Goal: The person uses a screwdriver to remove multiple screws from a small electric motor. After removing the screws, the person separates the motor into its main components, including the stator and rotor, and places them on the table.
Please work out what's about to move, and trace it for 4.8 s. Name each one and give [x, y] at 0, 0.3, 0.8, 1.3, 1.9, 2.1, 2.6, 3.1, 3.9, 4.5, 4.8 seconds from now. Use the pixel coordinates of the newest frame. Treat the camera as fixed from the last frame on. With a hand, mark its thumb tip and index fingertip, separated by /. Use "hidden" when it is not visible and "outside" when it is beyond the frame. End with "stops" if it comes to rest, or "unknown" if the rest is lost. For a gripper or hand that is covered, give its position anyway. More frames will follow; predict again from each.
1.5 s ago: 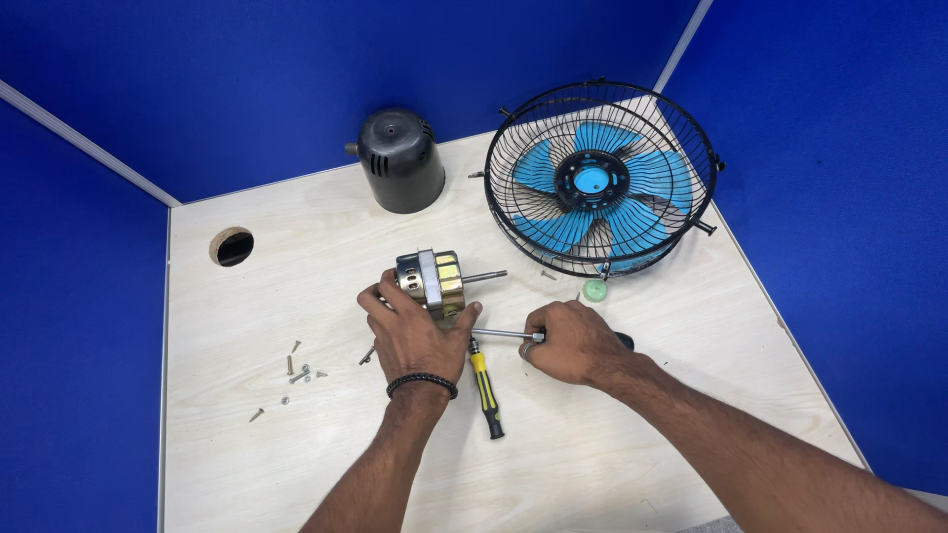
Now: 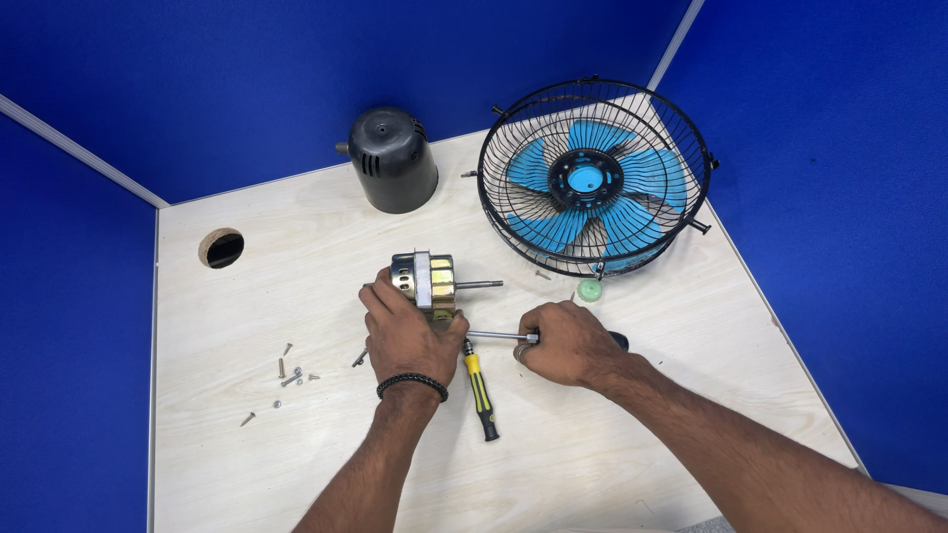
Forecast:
small metal electric motor: [424, 283] [423, 282] [423, 281] [423, 281] [423, 275] [427, 270] [451, 274] [458, 270] [457, 259] stops
brass-colored motor end cover: [443, 284] [442, 284] [443, 287] [441, 290] [441, 284] [444, 279] [464, 287] [469, 283] [464, 278] stops
left hand: [460, 325]/[390, 274] [459, 325]/[392, 274] [458, 328]/[398, 272] [457, 330]/[396, 274] [456, 325]/[400, 272] [459, 318]/[402, 264] [467, 331]/[425, 269] [468, 333]/[430, 265] [448, 306]/[425, 247] [449, 299]/[426, 257] [457, 302]/[425, 264]
right hand: [527, 356]/[533, 357] [526, 356]/[532, 357] [529, 354]/[532, 352] [530, 355]/[533, 353] [526, 354]/[529, 351] [526, 353]/[528, 351] [529, 354]/[529, 350] [529, 349]/[528, 346] [540, 358]/[521, 362] [546, 351]/[531, 350] [532, 362]/[518, 355]

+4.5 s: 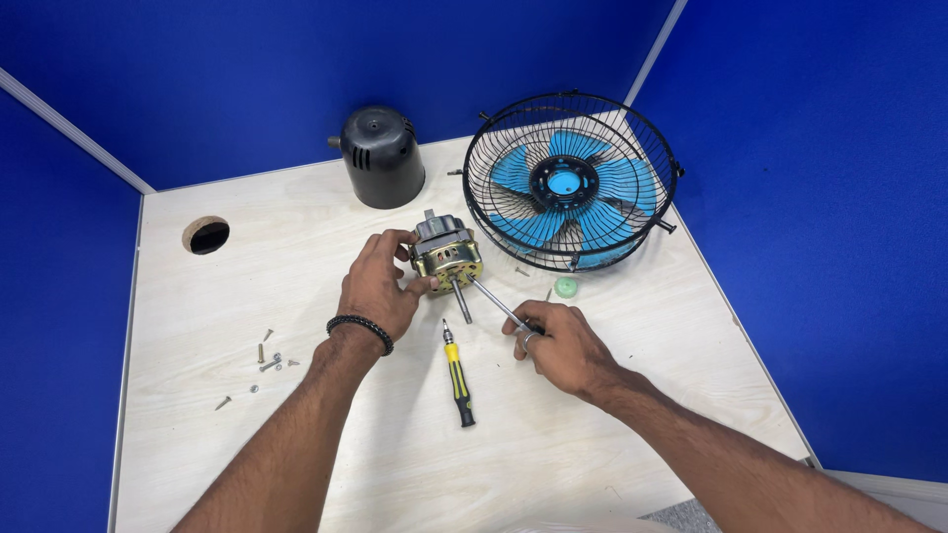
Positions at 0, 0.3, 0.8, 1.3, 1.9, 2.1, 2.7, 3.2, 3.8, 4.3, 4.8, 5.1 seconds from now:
black-handled screwdriver: [530, 330] [517, 339] [503, 353] [494, 351] [484, 340] [484, 340] [475, 339] [470, 334] [462, 330] [467, 326] stops
left hand: [435, 286]/[415, 246] [443, 289]/[413, 253] [417, 272]/[410, 252] [416, 270]/[410, 254] [417, 274]/[410, 254] [416, 273]/[410, 255] [410, 269]/[408, 257] [412, 258]/[403, 254] [407, 264]/[397, 261] [455, 263]/[408, 248] [456, 267]/[417, 253] [458, 273]/[415, 249]
right hand: [527, 338]/[512, 338] [513, 348]/[500, 342] [486, 351]/[481, 334] [482, 348]/[463, 343] [478, 331]/[462, 328] [474, 332]/[460, 327] [484, 325]/[451, 346] [478, 316]/[453, 341] [457, 334]/[455, 361] [463, 321]/[455, 356] [463, 322]/[459, 356] [463, 335]/[475, 354]

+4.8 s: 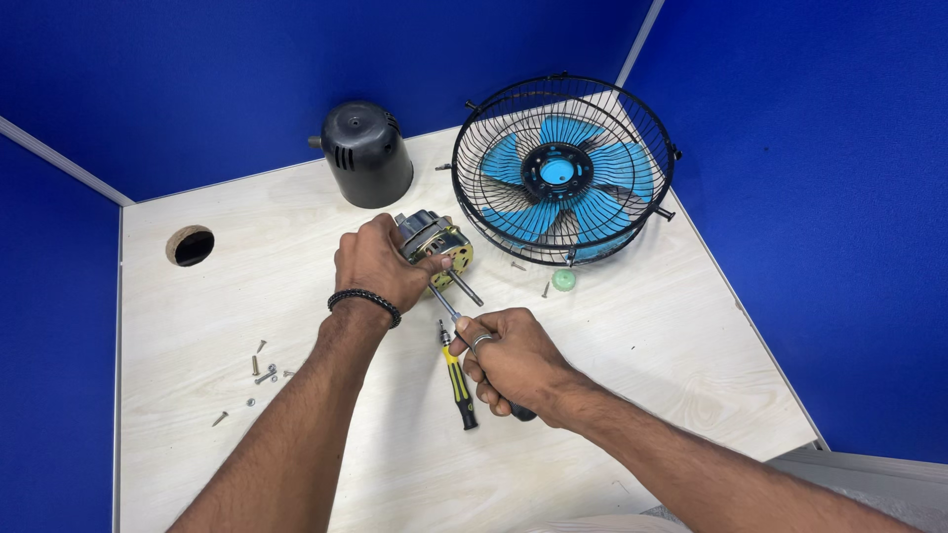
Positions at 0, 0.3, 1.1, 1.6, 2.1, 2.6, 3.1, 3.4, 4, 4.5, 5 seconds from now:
left hand: [449, 267]/[408, 254] [452, 272]/[407, 249] [455, 271]/[406, 254] [452, 267]/[403, 253] [451, 266]/[404, 253] [449, 266]/[403, 255] [450, 266]/[403, 253] [453, 270]/[406, 256] [451, 271]/[403, 259] [454, 272]/[402, 256] [419, 256]/[402, 265]
right hand: [459, 324]/[455, 359] [459, 337]/[472, 355] [473, 354]/[484, 346] [473, 349]/[469, 355] [492, 330]/[478, 346] [483, 325]/[473, 344] [475, 346]/[482, 326] [479, 328]/[468, 343] [479, 333]/[463, 342] [466, 354]/[465, 348] [463, 355]/[471, 334]

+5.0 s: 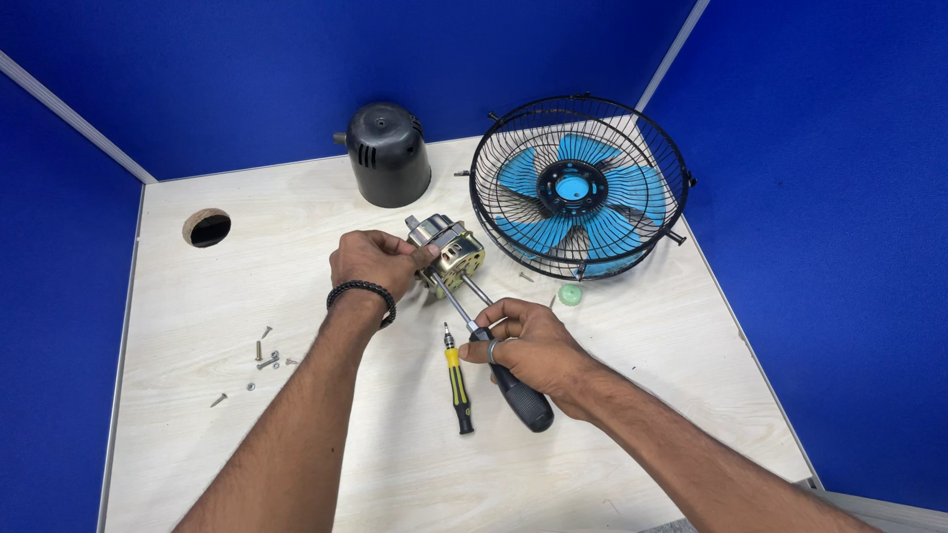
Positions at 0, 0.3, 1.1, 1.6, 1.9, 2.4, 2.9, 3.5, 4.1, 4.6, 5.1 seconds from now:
black-handled screwdriver: [480, 336] [476, 339] [485, 340] [487, 333] [485, 337] [487, 329] [486, 332] [496, 343] [475, 373] [450, 368] [400, 384]
long silver screw: hidden hidden hidden hidden hidden hidden hidden [418, 282] [373, 317] [334, 347] [323, 354]
left hand: [432, 255]/[415, 263] [409, 252]/[409, 258] [412, 253]/[402, 266] [415, 249]/[408, 261] [414, 248]/[403, 265] [413, 248]/[408, 253] [409, 251]/[406, 261] [402, 278]/[410, 284] [397, 311]/[398, 299] [312, 358]/[307, 343] [304, 366]/[313, 352]
right hand: [468, 355]/[477, 335] [476, 331]/[462, 339] [483, 339]/[470, 333] [473, 357]/[478, 329] [473, 345]/[463, 341] [476, 352]/[480, 321] [480, 348]/[477, 333] [490, 367]/[486, 341] [475, 400]/[465, 375] [454, 388]/[446, 366] [402, 404]/[404, 381]

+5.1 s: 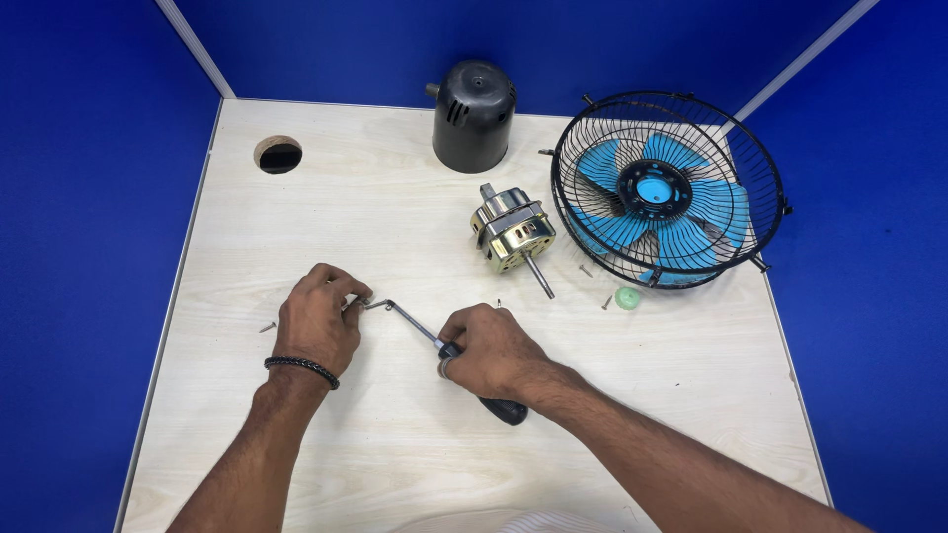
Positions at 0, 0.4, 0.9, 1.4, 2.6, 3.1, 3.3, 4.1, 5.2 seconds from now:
small metal electric motor: [511, 225] [511, 225] [511, 225] [511, 225] [498, 217] [467, 229] [464, 230] [465, 230] [437, 227]
black-handled screwdriver: [449, 351] [466, 345] [472, 350] [503, 339] [581, 331] [538, 321] [532, 325] [528, 330] [563, 327]
brass-colored motor end cover: [521, 241] [521, 241] [521, 241] [521, 241] [509, 234] [482, 244] [476, 246] [478, 249] [438, 223]
long silver screw: [376, 305] [392, 301] [395, 299] hidden [345, 290] stops
left hand: [354, 313]/[364, 301] [407, 321]/[389, 291] [409, 311]/[408, 302] [368, 296]/[367, 289] [518, 264]/[482, 208] [500, 268]/[468, 203] [498, 266]/[462, 202] [471, 288]/[440, 210] [429, 232]/[429, 237]
right hand: [450, 372]/[452, 349] [465, 366]/[466, 344] [471, 368]/[471, 348] [500, 357]/[500, 339] [579, 336]/[562, 328] [537, 330]/[519, 316] [534, 333]/[515, 323] [527, 338]/[511, 329] [555, 343]/[555, 323]

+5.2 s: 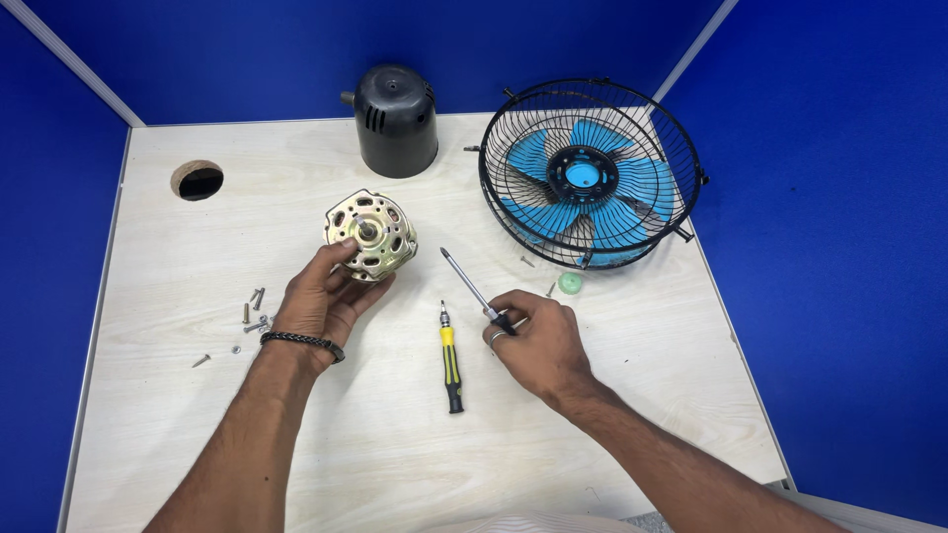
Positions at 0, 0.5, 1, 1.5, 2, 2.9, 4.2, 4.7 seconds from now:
small metal electric motor: [369, 237] [369, 251] [382, 260] [373, 260] [373, 265] [379, 265] [370, 235] [337, 224]
black-handled screwdriver: [501, 321] [489, 321] [481, 314] [504, 330] [504, 330] [504, 330] hidden hidden
brass-colored motor end cover: [369, 232] [374, 255] [389, 267] [385, 267] [385, 274] [390, 276] [417, 263] [416, 258]
left hand: [354, 243]/[361, 248] [364, 262]/[350, 247] [386, 286]/[347, 249] [372, 274]/[348, 254] [342, 250]/[358, 256] [343, 251]/[363, 263] [339, 219]/[345, 227] [303, 208]/[311, 223]
right hand: [495, 338]/[495, 318] [481, 341]/[488, 318] [461, 333]/[474, 279] [379, 318]/[410, 223] [373, 319]/[402, 235] [384, 325]/[411, 236] [407, 309]/[443, 221] [394, 299]/[442, 211]

